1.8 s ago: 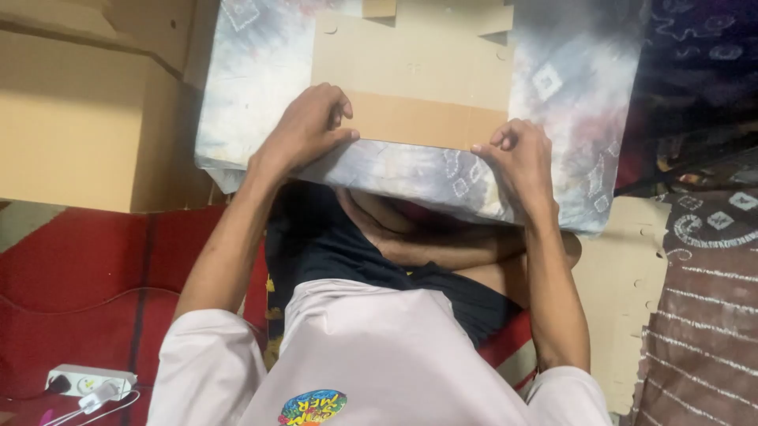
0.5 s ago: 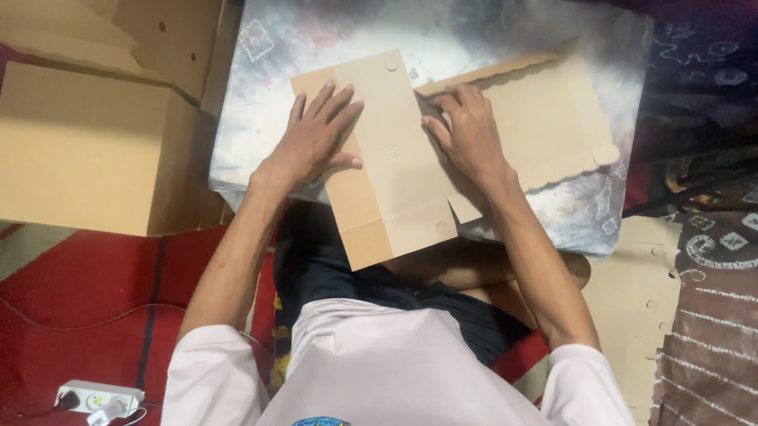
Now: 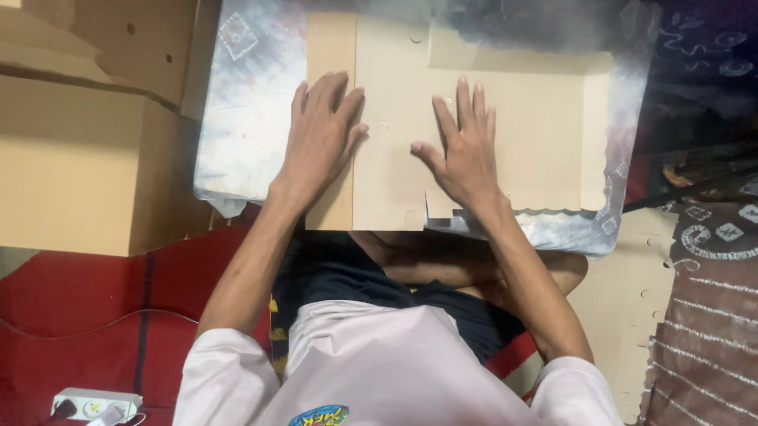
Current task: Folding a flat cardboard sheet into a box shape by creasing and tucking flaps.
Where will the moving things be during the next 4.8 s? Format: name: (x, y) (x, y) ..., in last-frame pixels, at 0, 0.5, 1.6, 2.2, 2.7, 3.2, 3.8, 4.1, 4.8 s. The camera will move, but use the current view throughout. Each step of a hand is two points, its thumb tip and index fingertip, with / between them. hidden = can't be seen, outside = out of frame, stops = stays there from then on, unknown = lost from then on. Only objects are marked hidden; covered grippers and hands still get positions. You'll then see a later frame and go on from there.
flat brown die-cut cardboard box sheet: (450, 124) (457, 131) (526, 135) (448, 147) (433, 138) (401, 136) (395, 144) (390, 139) (379, 124)
left hand: (364, 128)/(359, 95) (348, 143)/(354, 93) (361, 144)/(356, 114) (363, 140)/(368, 92) (368, 143)/(374, 109) (324, 147)/(325, 116) (316, 174)/(328, 132) (332, 162)/(314, 116) (396, 179)/(365, 127)
right hand: (412, 144)/(435, 93) (598, 189)/(630, 182) (727, 183)/outside (415, 186)/(422, 188) (460, 224)/(525, 193) (448, 232)/(472, 187) (459, 85)/(475, 50) (436, 94)/(451, 50) (520, 120)/(502, 99)

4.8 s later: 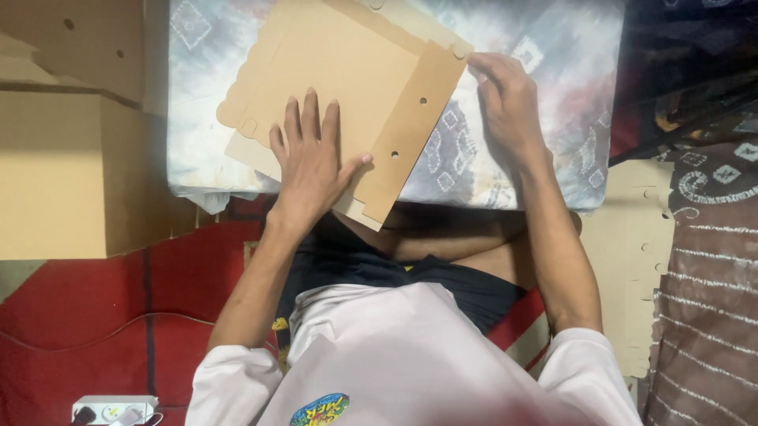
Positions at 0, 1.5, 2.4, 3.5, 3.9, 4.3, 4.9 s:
flat brown die-cut cardboard box sheet: (346, 101) (345, 79) (346, 77) (389, 75) stops
left hand: (371, 155)/(333, 105) (332, 143)/(312, 99) (334, 143)/(316, 98) (347, 167)/(339, 151) (351, 165)/(344, 151) (358, 174)/(354, 159) (352, 179)/(348, 161)
right hand: (488, 79)/(468, 59) (426, 109)/(458, 110) (529, 95)/(519, 80) (348, 175)/(367, 155) (377, 171)/(394, 154) (443, 157)/(465, 147) (355, 168)/(370, 156)

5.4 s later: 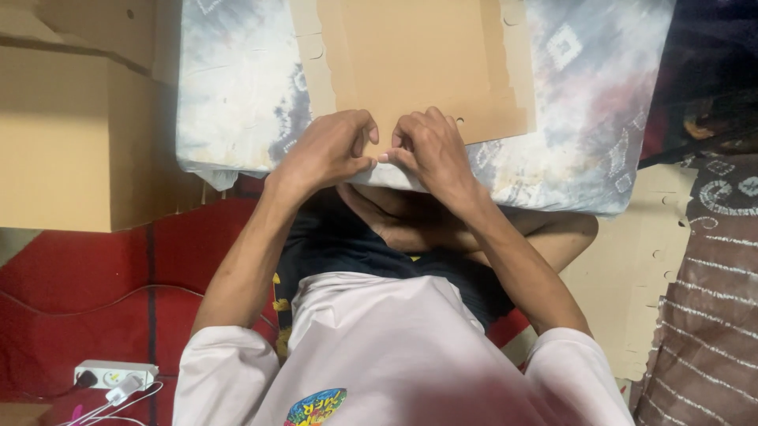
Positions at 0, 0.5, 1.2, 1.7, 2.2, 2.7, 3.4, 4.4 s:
right hand: (382, 156)/(398, 147) (467, 146)/(489, 140) (376, 153)/(390, 147) (420, 146)/(435, 140) (483, 144)/(510, 131) (384, 162)/(397, 148) (469, 149)/(498, 134) (380, 154)/(394, 146)

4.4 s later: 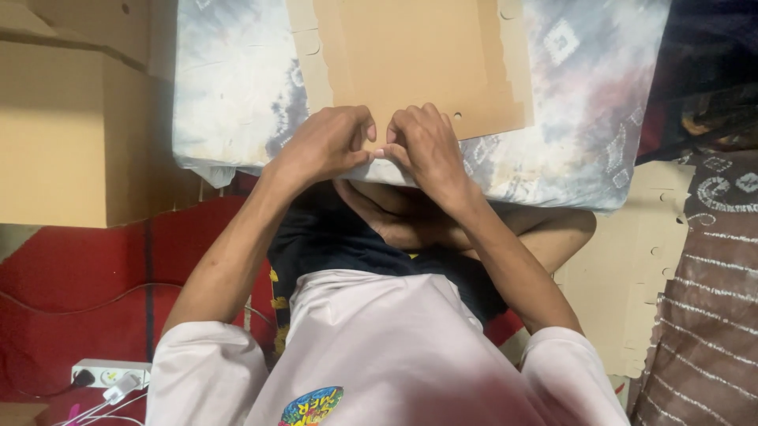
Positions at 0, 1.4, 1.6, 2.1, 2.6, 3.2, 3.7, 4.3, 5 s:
right hand: (379, 151)/(393, 143) (428, 137)/(446, 132) (374, 153)/(386, 143) (388, 153)/(403, 143) (452, 140)/(473, 133) (477, 140)/(489, 129) (379, 148)/(388, 139) (408, 143)/(424, 137) (476, 134)/(497, 126)

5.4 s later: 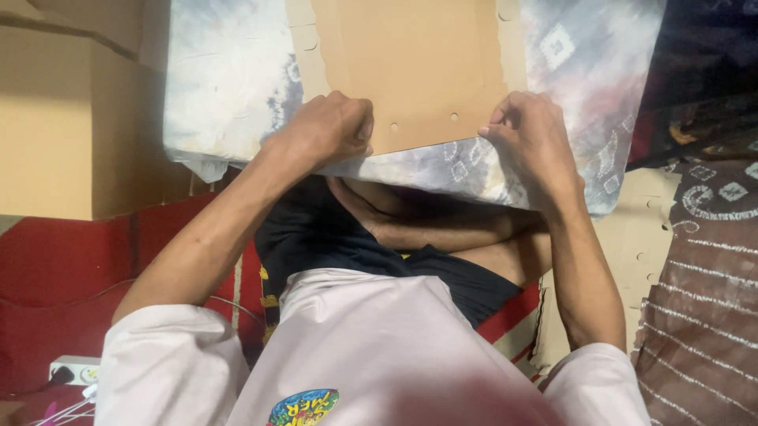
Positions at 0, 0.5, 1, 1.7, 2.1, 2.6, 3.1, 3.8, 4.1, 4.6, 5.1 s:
flat brown die-cut cardboard box sheet: (407, 54) (408, 55) (408, 56) (408, 53) (404, 48) (407, 48) (410, 47) (407, 46) (407, 41) (408, 38) (410, 33)
left hand: (358, 147)/(359, 138) (360, 150)/(362, 132) (360, 152)/(361, 138) (358, 150)/(360, 130) (354, 148)/(360, 137) (369, 153)/(366, 141) (351, 135)/(351, 124) (353, 132)/(351, 121) (355, 134)/(351, 122) (365, 136)/(348, 122) (357, 134)/(351, 120)
right hand: (477, 138)/(492, 130) (377, 154)/(389, 144) (444, 143)/(469, 131) (443, 138)/(457, 130) (376, 151)/(390, 142) (477, 143)/(502, 132) (444, 139)/(463, 136) (357, 131)/(372, 125) (363, 131)/(383, 123) (388, 131)/(406, 124) (426, 129)/(445, 124)

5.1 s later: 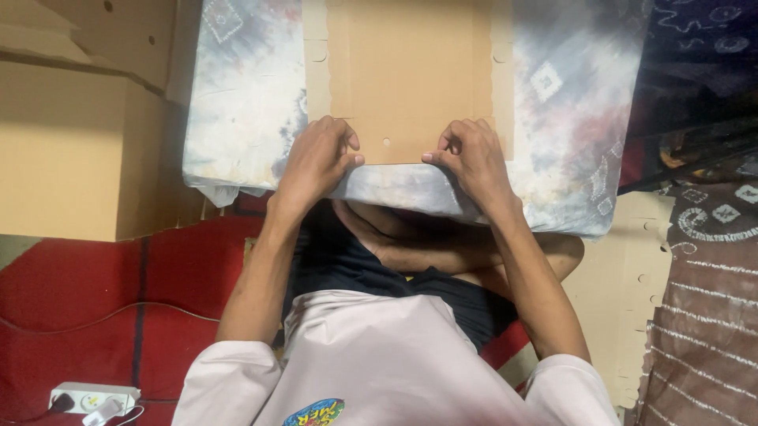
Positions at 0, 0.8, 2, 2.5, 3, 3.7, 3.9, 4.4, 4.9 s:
flat brown die-cut cardboard box sheet: (409, 71) (408, 71) (408, 75) (410, 78) (409, 81) (407, 85) stops
right hand: (424, 156)/(443, 151) (465, 166)/(481, 159) (401, 158)/(414, 155) (465, 158)/(485, 158) (390, 159)/(400, 152) (414, 155)/(435, 152) (441, 158)/(467, 157) (449, 158)/(470, 152) (372, 163)/(381, 153)

